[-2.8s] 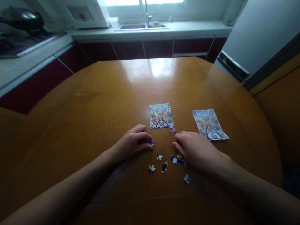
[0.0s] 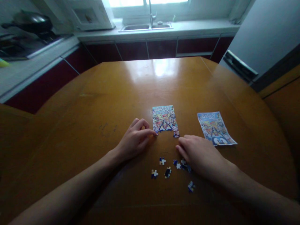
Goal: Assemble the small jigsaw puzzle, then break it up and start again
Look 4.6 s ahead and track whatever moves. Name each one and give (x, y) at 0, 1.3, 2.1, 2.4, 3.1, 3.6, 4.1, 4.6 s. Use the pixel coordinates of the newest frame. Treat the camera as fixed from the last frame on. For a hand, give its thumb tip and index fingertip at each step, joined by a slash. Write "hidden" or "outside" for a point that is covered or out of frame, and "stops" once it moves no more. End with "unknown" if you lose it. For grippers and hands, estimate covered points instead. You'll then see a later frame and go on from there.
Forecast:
blue patterned corner puzzle piece: (191, 186) (191, 186) (191, 186) (191, 187) (168, 148) (162, 157) (160, 151) (156, 136)
left hand: (150, 135)/(157, 135) (147, 138)/(150, 140) (155, 152)/(158, 153) (155, 152)/(158, 152) (157, 153)/(158, 143) (160, 167)/(160, 162) (160, 155)/(160, 153) (154, 139)/(154, 136)
right hand: (180, 146)/(183, 151) (181, 145)/(184, 150) (190, 152)/(190, 156) (193, 182)/(192, 187) (165, 152)/(165, 147) (155, 166)/(162, 160) (158, 156)/(163, 154) (169, 143)/(166, 139)

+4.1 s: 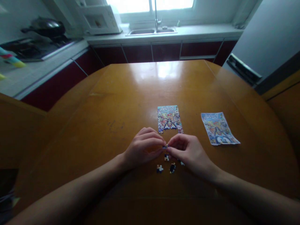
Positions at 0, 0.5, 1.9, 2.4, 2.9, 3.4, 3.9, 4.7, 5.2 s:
blue patterned corner puzzle piece: (165, 146) (161, 133) stops
left hand: (165, 150)/(165, 148) (159, 136)/(159, 134) (160, 137)/(161, 136) (159, 138)/(162, 137) (154, 130)/(157, 134) (155, 131)/(157, 135) stops
right hand: (164, 150)/(169, 149) (174, 139)/(171, 135) (178, 138)/(173, 140) (193, 121)/(188, 121) (190, 126)/(187, 128) (189, 128)/(186, 130) (188, 134)/(185, 134) (192, 154)/(191, 160) (193, 157)/(190, 160)

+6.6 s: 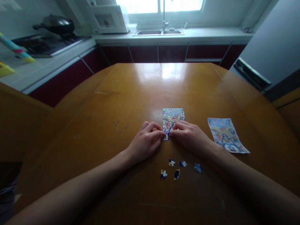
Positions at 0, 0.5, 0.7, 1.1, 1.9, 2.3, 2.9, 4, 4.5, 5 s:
light blue puzzle piece: (198, 167) (198, 167) (198, 167) (198, 167) (198, 167) (198, 167) (198, 167) (198, 165) (189, 162) (176, 149)
left hand: (161, 138)/(167, 136) (162, 141)/(169, 137) (162, 141)/(169, 137) (162, 141)/(170, 135) (162, 141)/(170, 135) (162, 141)/(170, 135) (162, 141)/(170, 135) (163, 141)/(170, 136) (163, 140)/(170, 135) (170, 152)/(173, 142)
right hand: (176, 135)/(171, 138) (178, 134)/(171, 137) (181, 132)/(173, 135) (177, 135)/(172, 139) (196, 127)/(188, 129) (195, 127)/(187, 122) (199, 145)/(196, 150) (204, 165)/(200, 168) (196, 162)/(195, 167) (181, 150)/(178, 150)

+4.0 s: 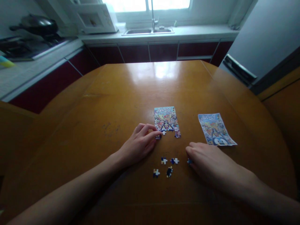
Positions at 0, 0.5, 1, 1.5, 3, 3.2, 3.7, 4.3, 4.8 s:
light blue puzzle piece: (189, 161) (181, 159) (167, 147) (163, 145) (166, 132) stops
left hand: (155, 140)/(162, 135) (155, 140)/(162, 134) (162, 151)/(163, 141) (160, 147)/(161, 143) (155, 139)/(160, 136) stops
right hand: (195, 161)/(191, 164) (187, 158)/(186, 163) (172, 148)/(170, 148) (167, 147)/(166, 145) (170, 133)/(168, 138) (171, 134)/(167, 136) (178, 131)/(169, 131) (174, 132)/(166, 134) (182, 128)/(172, 130)

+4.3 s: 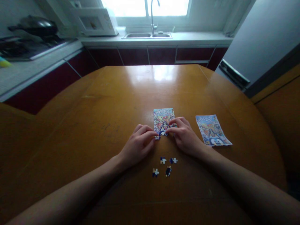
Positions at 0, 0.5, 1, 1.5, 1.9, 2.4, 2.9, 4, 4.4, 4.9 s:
blue and white puzzle piece: (174, 161) (174, 161) (174, 161) (174, 161) (174, 161) (173, 161) (172, 162) (163, 153) stops
left hand: (154, 139)/(160, 137) (154, 139)/(159, 137) (154, 138)/(159, 137) (159, 150)/(162, 150) (158, 150)/(162, 150) (158, 149)/(161, 149) (158, 150)/(162, 149) (162, 161)/(159, 153) (162, 160)/(161, 150) (160, 153)/(160, 149)
right hand: (173, 133)/(165, 135) (180, 129)/(171, 130) (177, 133)/(167, 133) (178, 145)/(176, 148) (179, 161)/(180, 162) (178, 157)/(179, 162) (179, 159)/(179, 162) (162, 158)/(164, 150) (161, 156)/(165, 151) (161, 158)/(164, 151)

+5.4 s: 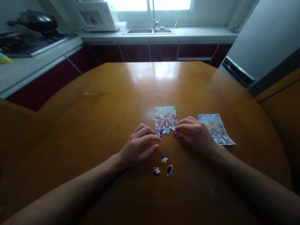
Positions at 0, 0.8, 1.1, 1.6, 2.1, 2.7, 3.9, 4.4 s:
left hand: (158, 145)/(161, 141) (155, 139)/(160, 140) stops

